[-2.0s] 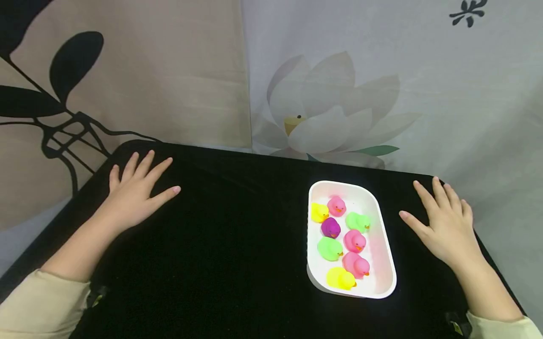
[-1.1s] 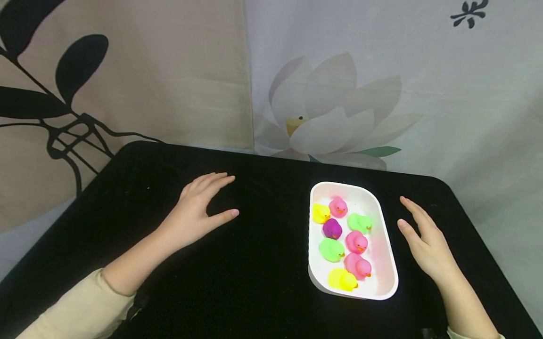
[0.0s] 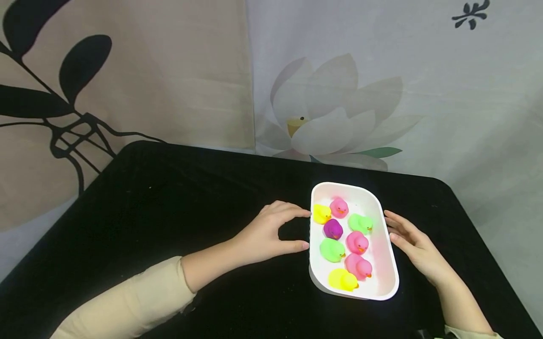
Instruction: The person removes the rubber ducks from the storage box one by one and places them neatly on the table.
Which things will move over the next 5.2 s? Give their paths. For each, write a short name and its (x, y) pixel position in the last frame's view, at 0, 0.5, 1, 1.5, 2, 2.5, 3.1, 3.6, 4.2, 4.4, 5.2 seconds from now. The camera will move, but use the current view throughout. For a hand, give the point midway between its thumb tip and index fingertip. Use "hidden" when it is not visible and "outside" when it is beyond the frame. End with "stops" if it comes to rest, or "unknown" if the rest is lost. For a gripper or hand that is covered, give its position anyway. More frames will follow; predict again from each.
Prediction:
green rubber duck: (333, 250) (333, 250) (333, 250) (334, 250) (335, 250) (335, 249) (334, 242) (328, 230) (311, 213) (305, 208) (288, 202)
left hand: (304, 230) (324, 235) (334, 240) (339, 248) (339, 248) (338, 248) (336, 242) (330, 232) (312, 213) (305, 207) (286, 199)

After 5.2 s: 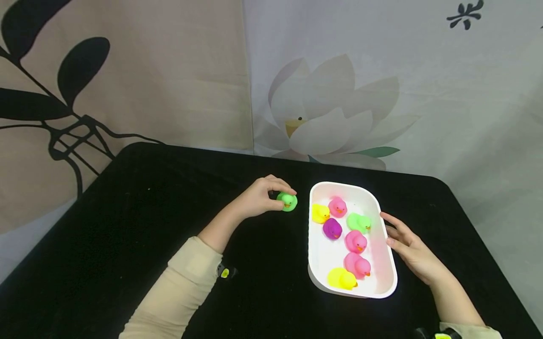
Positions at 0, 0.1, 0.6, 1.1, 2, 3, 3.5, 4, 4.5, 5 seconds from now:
left hand: (285, 199) (284, 199) (280, 202) (279, 204) (284, 198) (333, 236) (347, 262) (353, 278) stops

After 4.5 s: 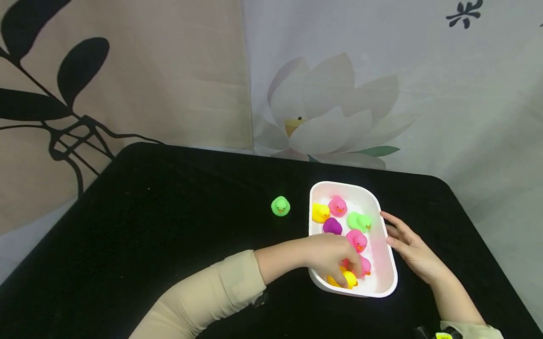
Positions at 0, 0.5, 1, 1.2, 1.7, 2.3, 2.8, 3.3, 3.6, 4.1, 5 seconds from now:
yellow rubber duck: (343, 279) (344, 276) (347, 269) (348, 267) (345, 256) (326, 234) (300, 220) (277, 204) (268, 200) (262, 200) (260, 203)
left hand: (350, 283) (351, 281) (352, 275) (351, 272) (349, 258) (329, 237) (301, 220) (277, 204) (267, 199) (260, 198) (259, 201)

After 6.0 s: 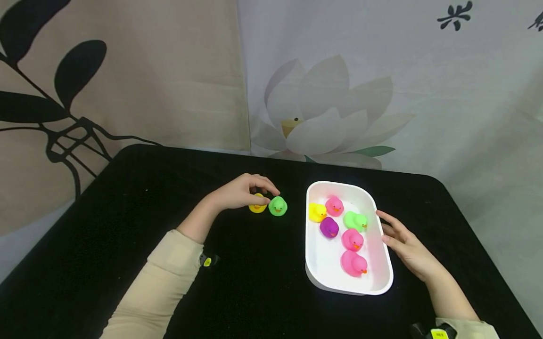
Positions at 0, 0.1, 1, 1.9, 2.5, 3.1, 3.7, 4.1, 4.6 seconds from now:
pink rubber duck: (354, 264) (354, 264) (354, 264) (354, 264) (354, 264) (355, 264) (355, 264) (358, 262) (358, 249)
left hand: (268, 198) (271, 198) (310, 221) (355, 257) (360, 262) (358, 265) (358, 266) (363, 261) (363, 249)

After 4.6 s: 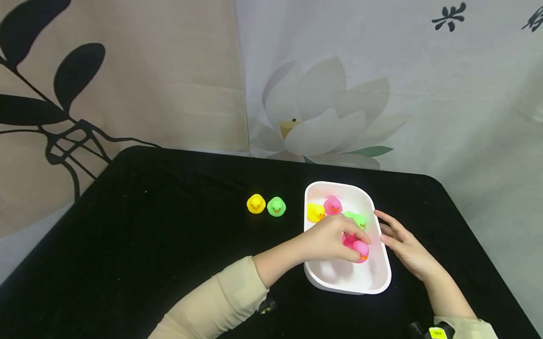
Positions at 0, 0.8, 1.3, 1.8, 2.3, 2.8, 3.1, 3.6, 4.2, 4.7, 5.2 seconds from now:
pink rubber duck: (356, 249) (332, 227) (305, 218) (282, 212) (258, 200) (245, 195) (241, 195) (237, 198) (235, 201) stops
left hand: (361, 248) (335, 228) (307, 219) (282, 212) (257, 199) (243, 194) (238, 193) (234, 195) stops

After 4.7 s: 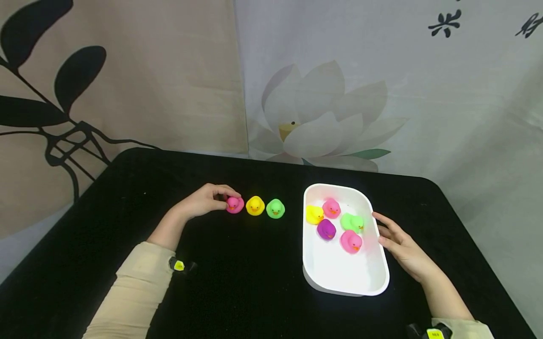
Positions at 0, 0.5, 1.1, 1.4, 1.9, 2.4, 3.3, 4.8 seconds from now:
left hand: (230, 201) (230, 200) (240, 189) (250, 190) (279, 203) (312, 221) (348, 241) (354, 240)

